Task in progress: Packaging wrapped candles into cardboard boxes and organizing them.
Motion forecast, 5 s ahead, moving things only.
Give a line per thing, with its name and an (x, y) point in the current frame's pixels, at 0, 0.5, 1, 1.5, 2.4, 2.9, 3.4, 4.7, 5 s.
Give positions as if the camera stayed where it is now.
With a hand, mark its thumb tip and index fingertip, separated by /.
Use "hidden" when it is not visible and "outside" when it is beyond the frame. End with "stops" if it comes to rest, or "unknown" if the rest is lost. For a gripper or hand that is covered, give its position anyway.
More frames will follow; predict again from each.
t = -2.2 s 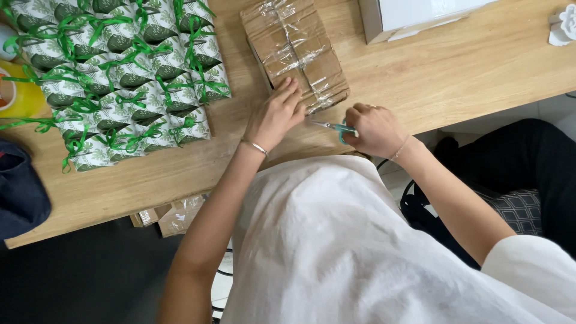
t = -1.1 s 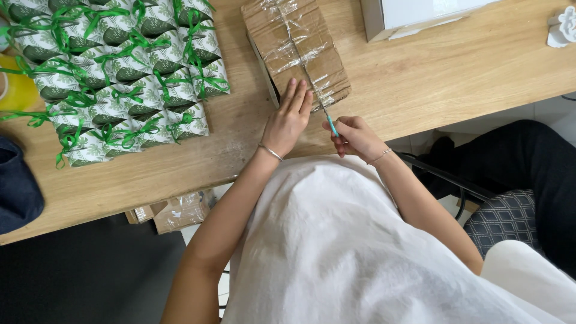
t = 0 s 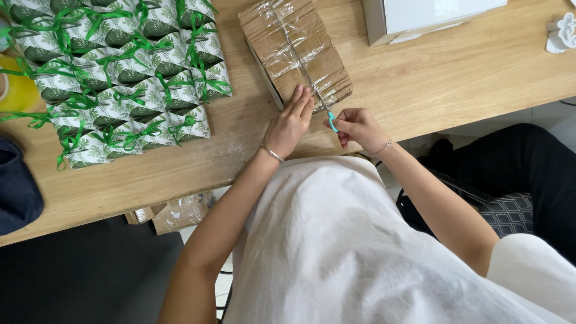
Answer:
teal-handled scissors: (329, 116) (332, 110) (331, 108) (325, 104) (312, 89) (306, 87) (297, 72) (276, 32) (277, 31)
right hand: (334, 121)/(337, 129) (336, 113)/(335, 120) (336, 113)/(334, 119) (329, 109)/(326, 116) (316, 96)/(330, 99) (309, 90)/(313, 102) (301, 76)/(315, 91) (267, 34)/(291, 51) (277, 34)/(293, 51)

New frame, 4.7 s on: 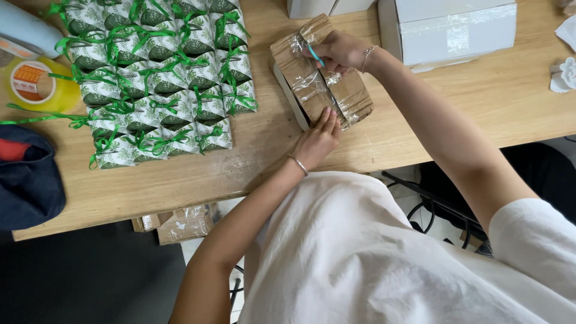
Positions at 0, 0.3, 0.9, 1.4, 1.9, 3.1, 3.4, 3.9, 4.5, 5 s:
taped brown cardboard box: (320, 76) (322, 75) (324, 76) (324, 66) (325, 88) (312, 110) (302, 118) (315, 117) (319, 118) (320, 118)
teal-handled scissors: (311, 51) (313, 50) (381, 115) (375, 123) (375, 123) (364, 123) (381, 127) (389, 125) (374, 135) (381, 134)
left hand: (330, 135)/(335, 119) (331, 134)/(337, 118) (336, 87)/(285, 53) (340, 69)/(284, 60) (328, 74)/(284, 53) (362, 103)/(331, 92) (353, 136)/(343, 111) (341, 156)/(342, 130) (337, 165)/(345, 142) (337, 167)/(347, 146)
right hand: (303, 53)/(322, 69) (312, 53)/(325, 69) (380, 121)/(386, 121) (345, 84)/(350, 43) (357, 80)/(351, 58) (358, 131)/(373, 130) (378, 133)/(379, 136) (389, 145)/(397, 116) (391, 122)/(381, 115) (392, 137)/(372, 120)

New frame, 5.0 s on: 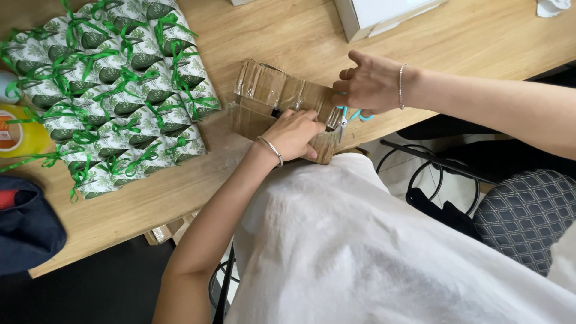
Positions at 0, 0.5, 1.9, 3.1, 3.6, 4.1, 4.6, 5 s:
taped brown cardboard box: (286, 110) (289, 107) (301, 113) (273, 84) (293, 86) (295, 84) (301, 65) (295, 70)
teal-handled scissors: (349, 117) (344, 108) (374, 124) (368, 85) (366, 82) (362, 99) stops
left hand: (314, 157)/(322, 132) (319, 151)/(323, 131) (329, 106)/(330, 70) (214, 54)/(202, 39) (248, 132)/(239, 128) (289, 94)/(248, 60) (278, 87)/(247, 40) (235, 78)/(211, 66)
right hand: (365, 115)/(340, 101) (362, 97)/(359, 92) (381, 113)/(378, 146) (366, 97)/(380, 80) (370, 92)/(379, 85) (317, 75)/(314, 44) outside/(336, 3) (322, 13)/outside

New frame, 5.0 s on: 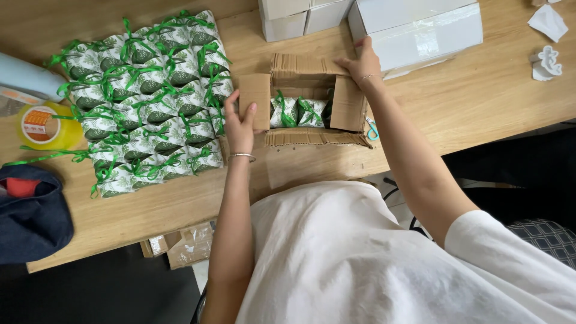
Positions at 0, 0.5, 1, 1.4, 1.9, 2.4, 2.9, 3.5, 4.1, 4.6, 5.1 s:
taped brown cardboard box: (308, 103) (314, 105) (316, 107) (312, 97) (312, 97) (312, 97) (312, 97) (312, 97) (296, 113) (313, 104) (313, 104)
leaf-patterned wrapped candle with green ribbon: (311, 112) (311, 112) (311, 112) (311, 112) (303, 107) (217, 171) (228, 146) (227, 151) stops
leaf-patterned wrapped candle with green ribbon: (328, 106) (328, 106) (328, 106) (328, 106) (335, 109) (331, 107) (328, 105) (269, 176) (141, 219) (133, 218) (132, 210)
leaf-patterned wrapped candle with green ribbon: (284, 112) (284, 112) (284, 112) (284, 112) (284, 112) (284, 112) (284, 112) (284, 112) (284, 112) (284, 112) (303, 121)
left hand: (253, 103)/(233, 91) (283, 120)/(262, 101) (271, 116)/(261, 103) (300, 110)/(288, 97) (307, 110)/(299, 108) (219, 165)/(216, 160) (224, 146)/(227, 139) (268, 183)/(256, 165) (123, 238)/(121, 231) (103, 232)/(104, 224) (134, 225)/(106, 204)
right hand: (336, 57)/(356, 45) (336, 105)/(337, 65) (370, 111)/(374, 91) (396, 78)/(397, 66) (343, 104)/(346, 96) (345, 100)/(340, 95) (339, 102)/(336, 92) (272, 178)/(260, 174) (275, 161)/(270, 153) (315, 125)/(311, 107) (301, 120)/(315, 115)

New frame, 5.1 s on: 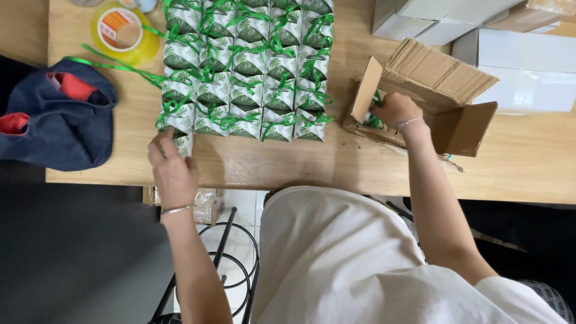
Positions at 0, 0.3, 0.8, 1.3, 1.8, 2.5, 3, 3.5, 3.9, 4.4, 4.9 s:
taped brown cardboard box: (421, 103) (421, 103) (421, 103) (421, 103) (421, 103) (410, 86) (407, 86) (404, 90) (403, 89) (394, 102) (408, 108)
leaf-patterned wrapped candle with green ribbon: (180, 144) (164, 142) stops
leaf-patterned wrapped candle with green ribbon: (374, 112) (383, 100) (331, 157) (206, 149) (200, 138) (211, 141) stops
left hand: (187, 158)/(170, 128) (302, 140)/(293, 113) (335, 167)/(343, 124) (203, 160)/(208, 131) (192, 150)/(204, 127) (358, 82)/(351, 58) (370, 84)/(367, 55) (361, 118)/(367, 94) (358, 110)/(337, 54) (368, 103)/(342, 83) (354, 100)/(335, 106)
right hand: (370, 110)/(383, 111) (390, 100)/(402, 98) (337, 157)/(334, 145) (352, 127)/(349, 112) (471, 112)/(483, 104) (441, 116)/(454, 103) (419, 121)/(419, 116) (428, 122)/(447, 103) (431, 98)/(492, 47) (420, 103)/(435, 106) (454, 94)/(446, 80)

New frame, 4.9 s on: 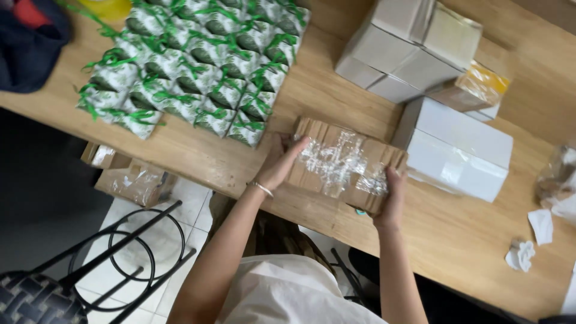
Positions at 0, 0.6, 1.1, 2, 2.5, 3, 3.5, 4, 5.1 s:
taped brown cardboard box: (346, 166) (182, 227) (107, 233) (115, 206) (121, 195) (110, 193) (105, 202) (105, 202) hidden
small narrow brown cardboard box: (103, 157) (103, 157) (103, 157) (133, 159) (135, 152) (119, 149) (114, 159) (114, 159) hidden
left hand: (302, 138)/(290, 139) (132, 264)/(130, 251) (123, 236)/(85, 252) (83, 225)/(89, 225) (88, 210)/(100, 216) (75, 213)/(89, 223) (124, 217)/(127, 216) (190, 209)/(184, 211) (399, 222)/(399, 201)
right hand: (392, 172)/(393, 158) (218, 190)/(216, 180) (179, 208)/(176, 191) (158, 148)/(166, 142) (164, 143)/(174, 134) (147, 141)/(165, 130) (181, 206)/(184, 205) (244, 219)/(242, 221) (502, 226)/(516, 226)

